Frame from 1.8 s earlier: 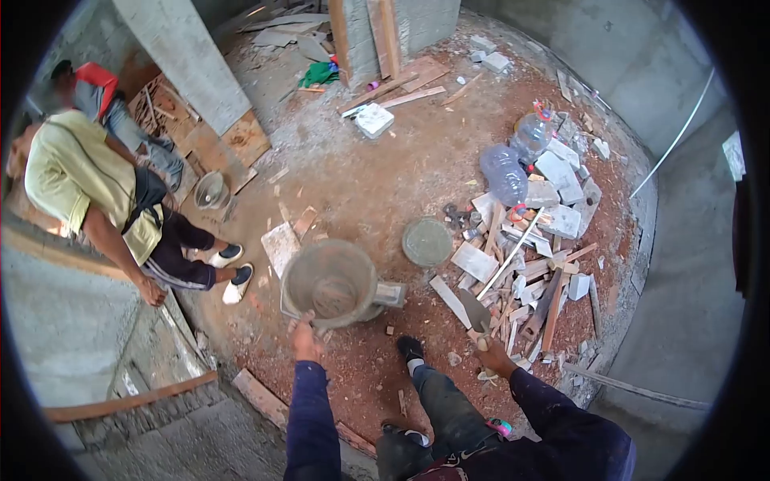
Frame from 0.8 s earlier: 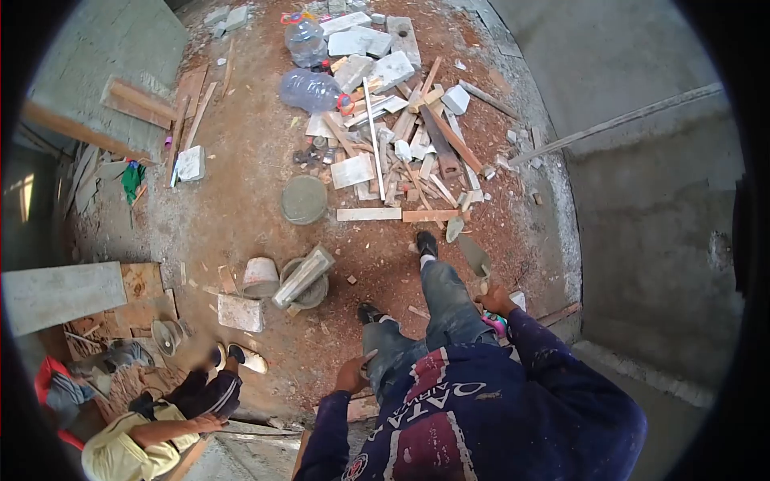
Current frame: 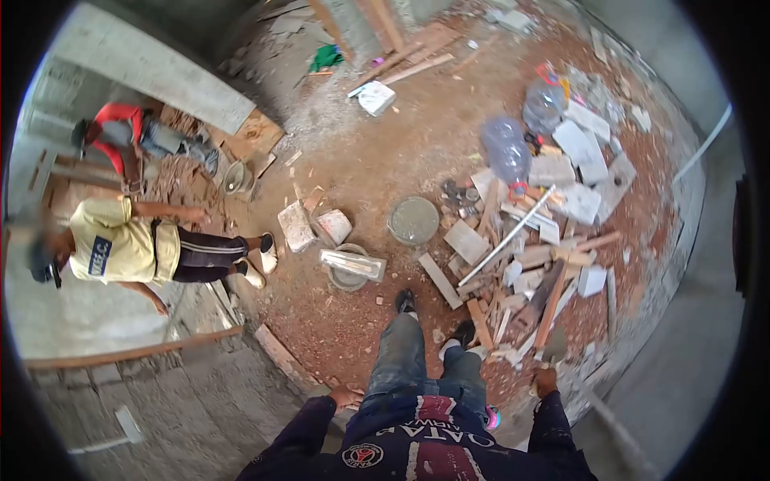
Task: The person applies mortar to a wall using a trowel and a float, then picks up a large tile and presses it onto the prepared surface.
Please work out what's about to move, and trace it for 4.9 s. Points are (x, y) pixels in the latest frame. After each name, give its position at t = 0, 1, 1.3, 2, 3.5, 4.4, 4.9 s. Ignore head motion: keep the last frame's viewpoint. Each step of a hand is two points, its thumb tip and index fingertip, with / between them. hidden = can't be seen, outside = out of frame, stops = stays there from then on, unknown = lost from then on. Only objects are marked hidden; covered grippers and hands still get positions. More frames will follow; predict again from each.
steel trowel with pale handle: (555, 348) (414, 69) (373, 24) (310, 46) outside (218, 30) (190, 28)
large notched tile: hidden hidden hidden (259, 0) outside (228, 15) (236, 2)
left hand: (366, 396)/(368, 393) (323, 198)/(314, 197) (329, 153)/(348, 165) (283, 121)/(284, 123) (259, 21)/(262, 25) (281, 11)/(285, 12) (285, 35)/(284, 42)
right hand: (533, 369)/(535, 369) (480, 163)/(484, 164) (388, 34)/(392, 33) (315, 46)/(321, 46) outside (221, 21)/(218, 23) (217, 19)/(213, 25)

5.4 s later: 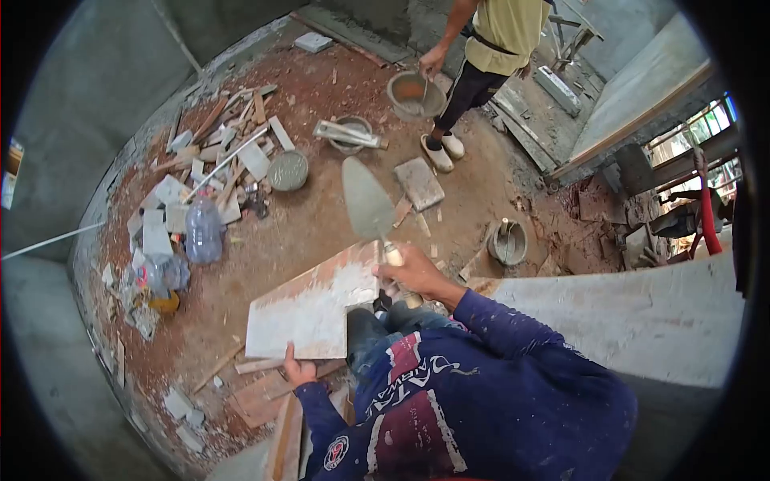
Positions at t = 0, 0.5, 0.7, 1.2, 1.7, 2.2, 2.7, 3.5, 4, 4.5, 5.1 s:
steel trowel with pale handle: (371, 208) (359, 96) (369, 64) (408, 47) (450, 55) (458, 63) (451, 46) (485, 131) (503, 157) (495, 163) (493, 165)
large notched tile: (313, 307) (228, 168) (243, 100) (332, 17) (356, 21) (407, 36) (443, 27) (466, 79) (483, 108) (484, 122) (488, 124)
left hand: (298, 345)/(297, 336) (209, 216)/(211, 220) (220, 146)/(219, 152) (310, 52)/(305, 56) (328, 48)/(325, 53) (367, 49)/(368, 51) (414, 49)/(415, 53) (421, 77)/(419, 81) (455, 109)/(454, 112) (459, 123)/(457, 130) (455, 122)/(452, 130)
right hand: (379, 269)/(379, 257) (355, 112)/(360, 116) (361, 80)/(368, 84) (400, 52)/(404, 58) (446, 59)/(450, 64) (441, 53)/(441, 63) (433, 34)/(436, 42) (471, 122)/(473, 127) (492, 148)/(494, 155) (486, 152)/(485, 159) (485, 153)/(485, 161)

